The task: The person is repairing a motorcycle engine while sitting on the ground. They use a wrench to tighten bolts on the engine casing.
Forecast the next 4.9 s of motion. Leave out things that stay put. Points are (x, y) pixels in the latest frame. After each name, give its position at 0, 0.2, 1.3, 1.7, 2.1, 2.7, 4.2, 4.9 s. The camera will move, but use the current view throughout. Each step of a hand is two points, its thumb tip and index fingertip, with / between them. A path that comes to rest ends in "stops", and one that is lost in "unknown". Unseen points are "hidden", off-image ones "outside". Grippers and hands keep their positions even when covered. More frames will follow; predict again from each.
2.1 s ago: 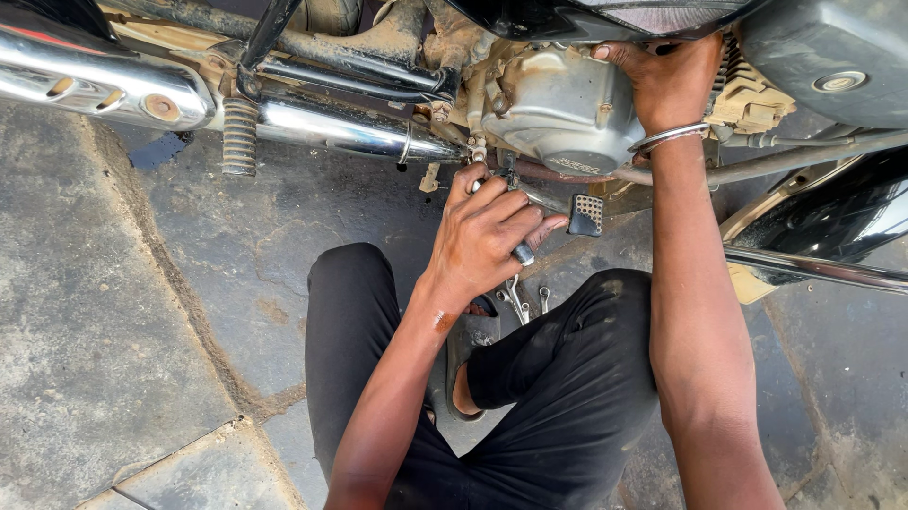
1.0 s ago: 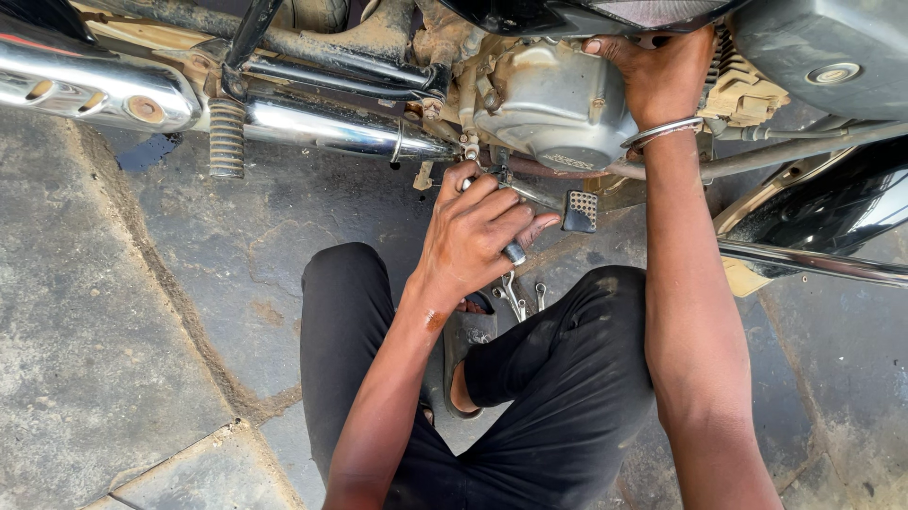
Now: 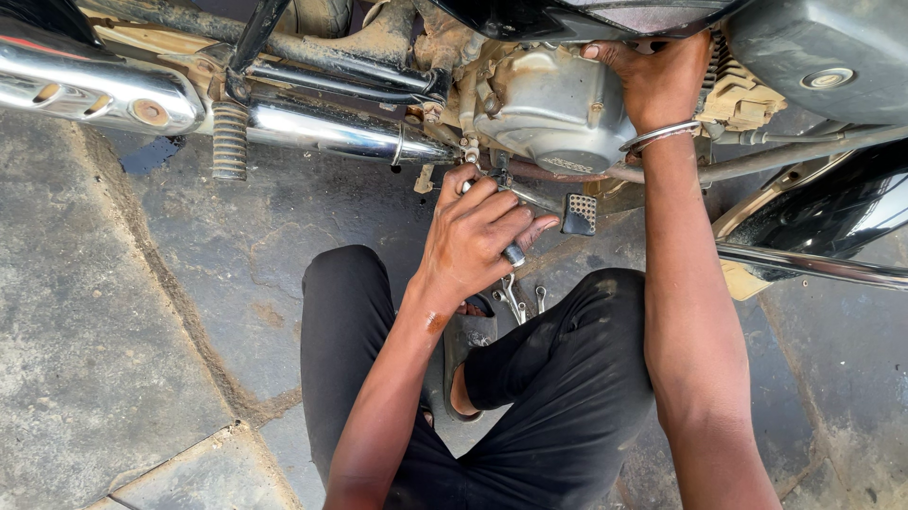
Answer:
right hand: (587, 54)/(629, 28) (588, 55)/(628, 30) (586, 55)/(625, 30) (588, 52)/(625, 27) (606, 59)/(633, 22) (601, 63)/(644, 9) (623, 83)/(654, 64) (892, 429)/(830, 415)

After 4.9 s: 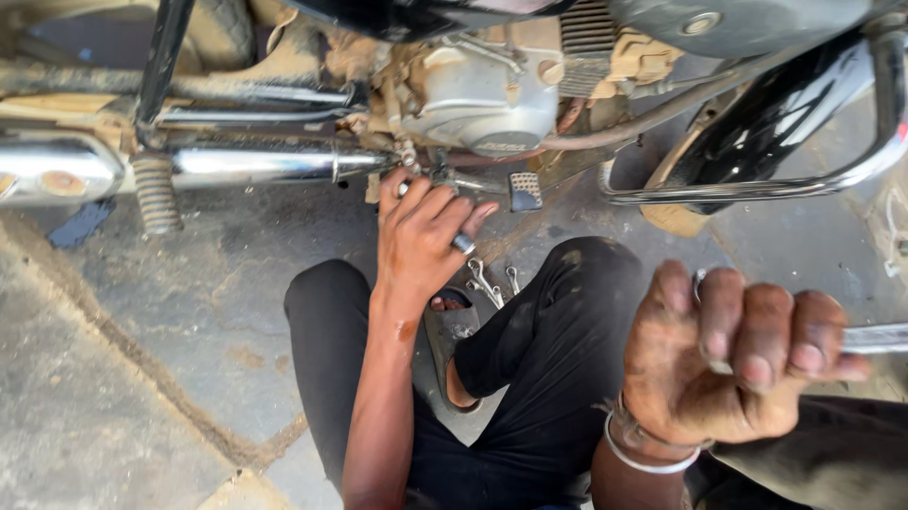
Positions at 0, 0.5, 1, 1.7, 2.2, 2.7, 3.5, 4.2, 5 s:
silver open-ended wrench: (844, 340) (529, 157) (495, 183) (414, 172) (381, 82) (407, 69) (442, 51) (442, 48) (460, 123)
silver open-ended wrench: (491, 54) (491, 54) (491, 54) (491, 54) (491, 54) (491, 54) (491, 54) (519, 51) (488, 94)
left hand: (490, 210)/(465, 215) (476, 215)/(474, 215) (490, 285)/(474, 217) (398, 203)/(400, 201) (383, 93)/(391, 108) (427, 69)/(425, 82) (452, 53)/(456, 79) (455, 53)/(455, 56) (458, 72)/(462, 74)
right hand: (812, 352)/(755, 350) (522, 178)/(504, 175) (506, 167)/(489, 150) (481, 161)/(503, 107) (468, 177)/(463, 170) (523, 134)/(518, 131) (525, 109)/(530, 90) (519, 58)/(522, 43) (470, 116)/(463, 111)

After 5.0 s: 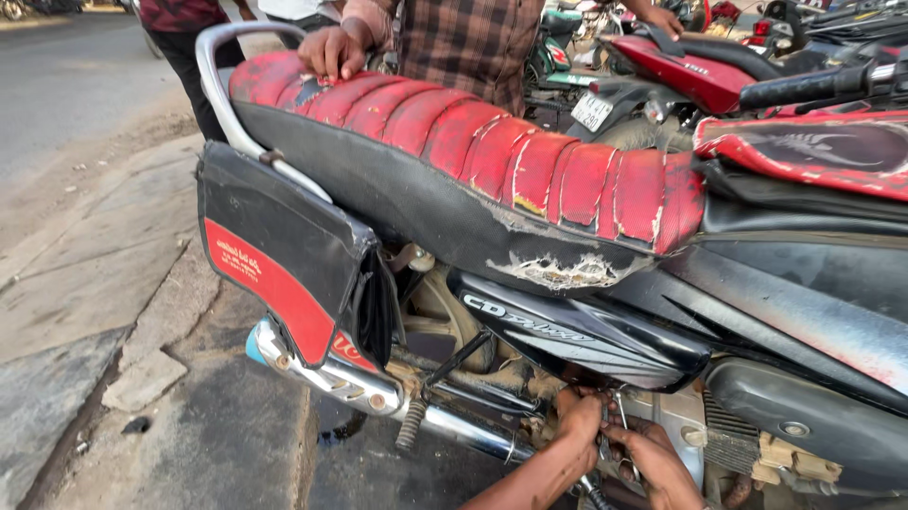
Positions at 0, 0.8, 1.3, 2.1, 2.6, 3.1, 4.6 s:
silver open-ended wrench: (602, 429) (588, 399) (587, 405) (585, 390) (590, 387) (590, 400) (585, 403)
silver open-ended wrench: (621, 414) (636, 396) (616, 388) (634, 393) (637, 394) (636, 394) (641, 430)
left hand: (606, 394)/(608, 395) (587, 378)/(591, 375) (593, 378)/(596, 379) (592, 398)/(592, 396) (594, 391)/(592, 386) (589, 402)/(587, 394) (592, 376)/(596, 378)
right hand: (608, 426)/(605, 421) (638, 412)/(645, 409) (618, 393)/(615, 375) (631, 398)/(634, 384) (638, 403)/(641, 385) (639, 406)/(638, 386) (654, 421)/(654, 417)

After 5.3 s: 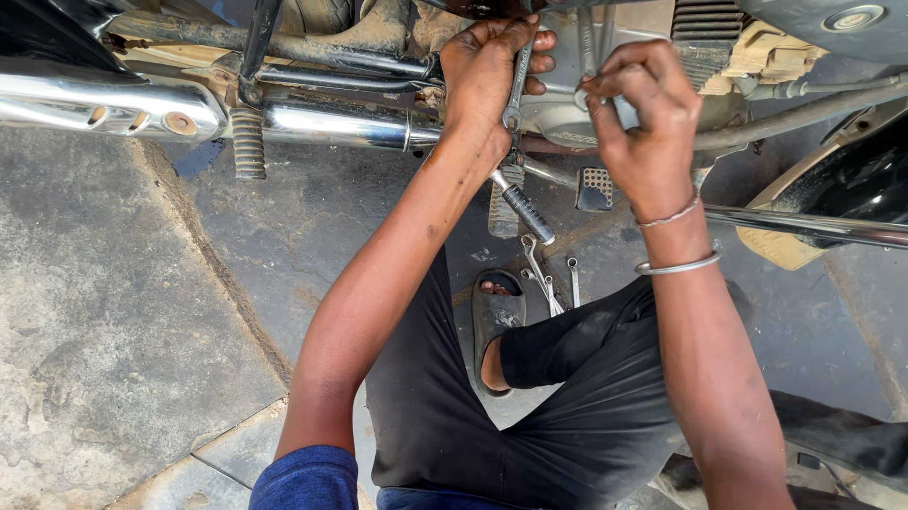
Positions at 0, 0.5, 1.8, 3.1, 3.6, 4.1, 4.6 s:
silver open-ended wrench: (519, 78) (519, 77) (533, 67) (508, 20) (514, 22) (521, 23) (527, 25)
silver open-ended wrench: (587, 60) (563, 77) (546, 102) (554, 5) hidden hidden hidden
left hand: (527, 22)/(535, 24) (528, 20)/(532, 28) (524, 47)/(517, 28) (524, 28)/(527, 34) (551, 34)/(522, 48) (540, 36)/(516, 43) (552, 56)/(536, 57)
right hand: (602, 89)/(603, 92) (566, 126)/(555, 108) (554, 107)/(541, 96) (586, 83)/(550, 80) (593, 67)/(553, 76) (579, 65)/(529, 77) (549, 9)/(498, 44)

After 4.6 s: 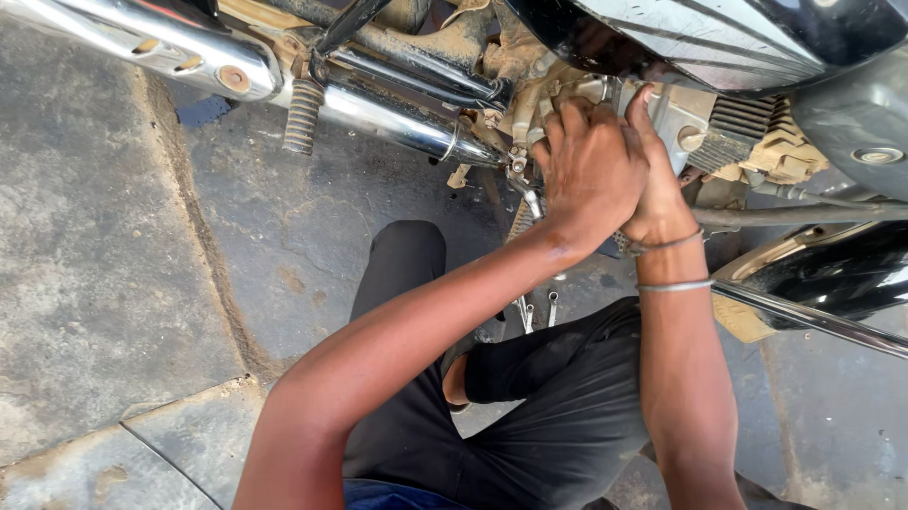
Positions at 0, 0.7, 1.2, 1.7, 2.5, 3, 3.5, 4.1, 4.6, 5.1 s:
silver open-ended wrench: (610, 96) (607, 121) (610, 123) (619, 101) (623, 91) (607, 102) (588, 96) (572, 89) (579, 96) (583, 91)
silver open-ended wrench: hidden (613, 95) (611, 97) (606, 95) (605, 87) (607, 88) (613, 92) (616, 96) (585, 88) (603, 78)
left hand: (627, 128)/(606, 124) (616, 155)/(615, 152) (616, 148)/(617, 160) (629, 164)/(624, 154) (631, 140)/(626, 141) (607, 165)/(611, 162) (594, 131)/(595, 143) (561, 123)/(558, 130) (585, 133)/(580, 144) (593, 133)/(594, 142)
right hand: (644, 92)/(578, 103) (601, 106)/(588, 115) (601, 111)/(619, 107) (599, 113)/(598, 117) (605, 98)/(613, 128) (608, 99)/(605, 118) (613, 106)/(607, 116) (613, 111)/(608, 123) (582, 98)/(578, 95) (600, 91)/(605, 81)

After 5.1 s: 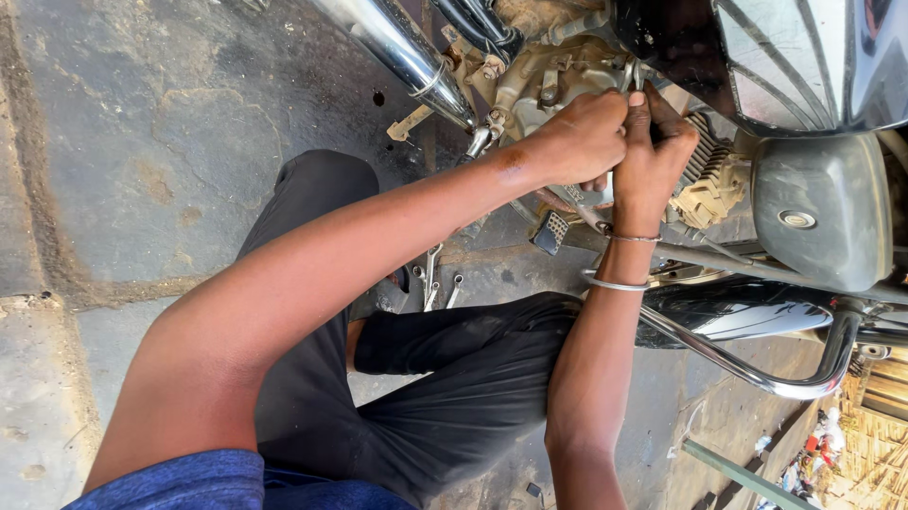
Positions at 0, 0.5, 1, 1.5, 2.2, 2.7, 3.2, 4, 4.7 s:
silver open-ended wrench: (624, 88) (609, 90) (625, 90) (599, 102) (596, 111) (594, 99) (602, 83) (607, 95) (610, 104)
silver open-ended wrench: (638, 84) (644, 84) (644, 81) (643, 85) (651, 83) (643, 85) (637, 86) (661, 101) (684, 115)
left hand: (616, 134)/(609, 144) (581, 131)/(578, 124) (608, 136)/(600, 135) (556, 148)/(559, 151) (547, 177)/(546, 167) (583, 118)/(563, 123) (592, 96)/(564, 115) outside/(530, 2) (590, 150)/(585, 132)
right hand: (634, 95)/(635, 88) (642, 91)/(643, 81) (641, 91)/(643, 76) (639, 94)/(641, 89) (645, 95)/(638, 99) (638, 98)/(646, 83) (635, 94)/(645, 81) (649, 87)/(649, 103) (688, 128)/(686, 127)

